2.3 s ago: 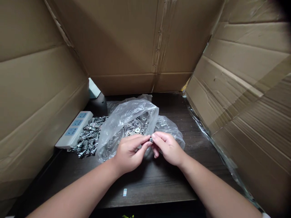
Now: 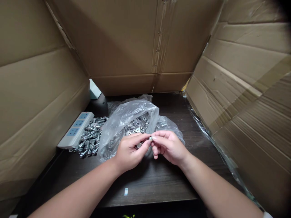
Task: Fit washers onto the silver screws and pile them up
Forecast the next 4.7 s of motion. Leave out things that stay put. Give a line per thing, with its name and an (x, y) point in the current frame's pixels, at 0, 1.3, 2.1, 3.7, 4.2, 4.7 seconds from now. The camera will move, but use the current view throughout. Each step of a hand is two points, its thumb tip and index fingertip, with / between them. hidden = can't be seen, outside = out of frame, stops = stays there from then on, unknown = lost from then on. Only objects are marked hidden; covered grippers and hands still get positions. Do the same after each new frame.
silver screw: hidden hidden hidden (164, 186) (162, 198) (153, 161)
handful of silver screws: (138, 145) hidden (139, 159) (143, 176) (143, 177) (131, 159)
right hand: (152, 137)/(151, 142) (155, 136)/(153, 138) (145, 153)/(143, 152) unknown

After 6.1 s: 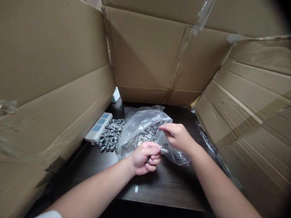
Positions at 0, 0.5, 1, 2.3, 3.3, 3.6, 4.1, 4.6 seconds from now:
silver screw: (164, 150) (165, 163) (162, 167) (161, 140) stops
flat silver washer: (162, 149) (163, 162) (160, 164) (159, 140) stops
handful of silver screws: (148, 159) (146, 165) hidden hidden hidden hidden hidden hidden
left hand: (161, 149)/(157, 155) (161, 161)/(165, 162) (157, 164)/(161, 165) (161, 142)/(161, 141) (161, 145)/(164, 142) (160, 144)/(164, 142) (159, 141)/(161, 144) (159, 142)/(163, 142)

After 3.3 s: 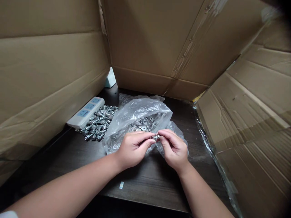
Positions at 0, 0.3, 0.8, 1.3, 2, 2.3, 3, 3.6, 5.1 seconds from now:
left hand: (155, 140)/(159, 138) (153, 140)/(158, 137) (153, 136)/(155, 139) (153, 137)/(158, 138) (156, 138)/(156, 143) (154, 139)/(156, 143) (153, 139)/(156, 142) (153, 141)/(156, 143) (153, 138)/(158, 139)

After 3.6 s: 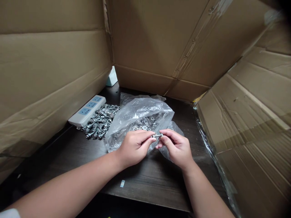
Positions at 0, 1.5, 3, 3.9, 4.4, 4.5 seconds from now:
left hand: (155, 140)/(158, 142) (155, 137)/(159, 138) (156, 140)/(162, 137) (155, 140)/(162, 138) (153, 136)/(156, 136) (153, 135)/(156, 136)
right hand: (162, 137)/(158, 134) (163, 139)/(160, 128) (162, 138)/(160, 143) (160, 140)/(157, 138) (172, 128)/(157, 136) (167, 131)/(158, 130)

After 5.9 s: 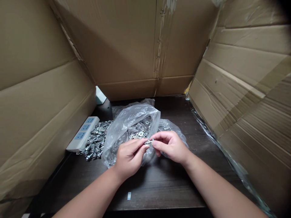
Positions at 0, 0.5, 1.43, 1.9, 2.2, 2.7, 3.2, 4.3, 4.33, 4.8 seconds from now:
right hand: (151, 142)/(151, 145) (152, 142)/(149, 135) (156, 133)/(151, 133) (150, 142)/(148, 142) (155, 131)/(155, 148) (150, 144)/(148, 137) (150, 142)/(153, 146) (151, 142)/(153, 148) (151, 141)/(154, 149) (153, 135)/(150, 142)

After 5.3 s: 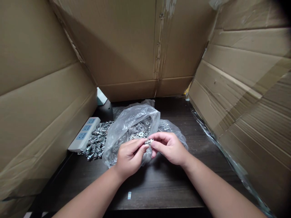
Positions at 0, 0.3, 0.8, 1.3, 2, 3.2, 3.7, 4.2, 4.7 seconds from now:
right hand: (150, 143)/(148, 141) (151, 142)/(154, 150) (151, 140)/(150, 135) (150, 144)/(149, 144) (152, 141)/(150, 138) (150, 146)/(148, 141) (150, 139)/(156, 153) (150, 144)/(148, 140) (150, 142)/(154, 150)

